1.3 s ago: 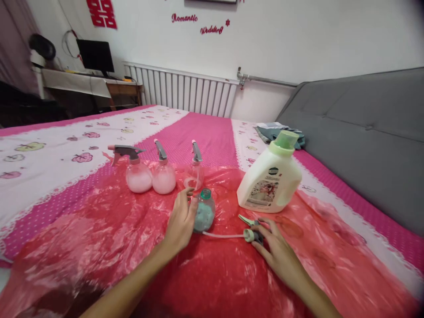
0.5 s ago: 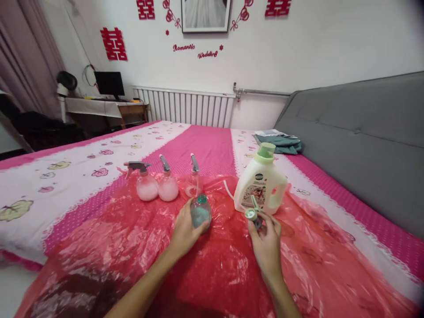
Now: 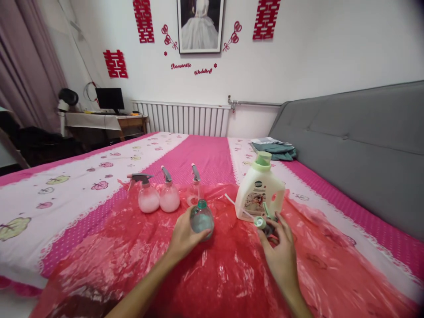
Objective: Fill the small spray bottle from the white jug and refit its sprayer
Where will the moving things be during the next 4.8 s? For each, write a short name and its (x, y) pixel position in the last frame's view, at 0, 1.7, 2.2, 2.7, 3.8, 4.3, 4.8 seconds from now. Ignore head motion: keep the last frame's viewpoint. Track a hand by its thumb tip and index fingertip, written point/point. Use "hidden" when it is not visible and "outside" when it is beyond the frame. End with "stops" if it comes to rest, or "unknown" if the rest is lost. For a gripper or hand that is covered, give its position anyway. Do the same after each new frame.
translucent green spray bottle: (201, 220) (217, 242) (220, 244) (221, 246) (218, 248) stops
green and grey sprayer head with tube: (266, 225) hidden hidden hidden hidden hidden (242, 246)
left hand: (208, 227)/(201, 207) (222, 263)/(219, 225) (223, 263)/(222, 225) (225, 264)/(225, 227) (227, 274)/(219, 224) (225, 274)/(221, 234) (226, 271)/(224, 234)

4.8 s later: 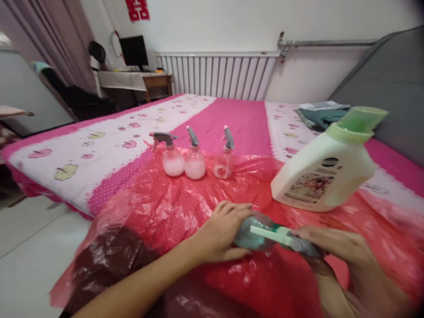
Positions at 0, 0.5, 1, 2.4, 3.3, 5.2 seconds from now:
translucent green spray bottle: (253, 233) (254, 235) (259, 233) (260, 232) (261, 232) (257, 229)
green and grey sprayer head with tube: (295, 243) (301, 235) (325, 233) (322, 230) hidden (330, 239)
left hand: (258, 257)/(259, 216) (260, 257)/(262, 216) (255, 257)/(262, 217) (253, 251)/(262, 216) (253, 249)/(265, 215) (252, 254)/(258, 214)
right hand: (319, 251)/(318, 244) (318, 236)/(318, 228) (326, 235)/(333, 220) (318, 233)/(320, 220) unknown

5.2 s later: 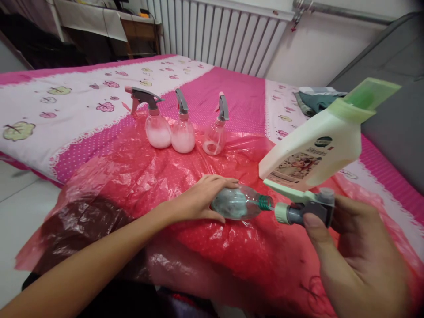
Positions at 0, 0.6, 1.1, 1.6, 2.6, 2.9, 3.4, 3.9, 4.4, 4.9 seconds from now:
translucent green spray bottle: (238, 202) (239, 204) (239, 204) (238, 203) (242, 205) (242, 203) (242, 204) (241, 205) (245, 206) (243, 204)
green and grey sprayer head with tube: (306, 210) (303, 204) (299, 205) (292, 204) (301, 206) (301, 204) (300, 207) (300, 209) (328, 207) (314, 206)
left hand: (229, 224)/(241, 189) (232, 224)/(244, 191) (232, 224)/(244, 189) (230, 223)/(243, 189) (228, 215)/(245, 189) stops
right hand: (305, 214)/(309, 198) (305, 209)/(308, 194) (297, 209)/(301, 198) (294, 210)/(297, 195) (301, 206)/(305, 193) (302, 204)/(306, 192) (304, 208)/(306, 192) (300, 210)/(301, 197) (332, 210)/(339, 194) (314, 205)/(317, 191)

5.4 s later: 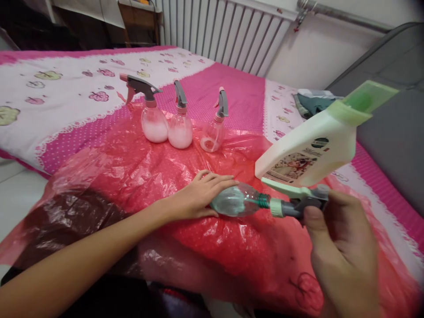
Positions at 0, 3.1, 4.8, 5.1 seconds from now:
right hand: (303, 205)/(306, 191) (303, 209)/(303, 190) (310, 210)/(321, 186) (312, 206)/(319, 187)

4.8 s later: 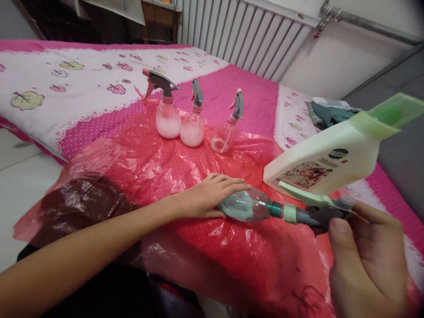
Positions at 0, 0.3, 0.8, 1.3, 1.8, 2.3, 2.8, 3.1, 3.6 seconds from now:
green and grey sprayer head with tube: (318, 214) (318, 212) (319, 210) (313, 208) (324, 215) (334, 213) (329, 215) (328, 213) (329, 218)
right hand: (328, 220)/(341, 197) (329, 217)/(337, 197) (328, 216)/(335, 197) (323, 216)/(332, 197) (339, 214)/(348, 196) (346, 218)/(367, 197) (344, 218)/(356, 200) stops

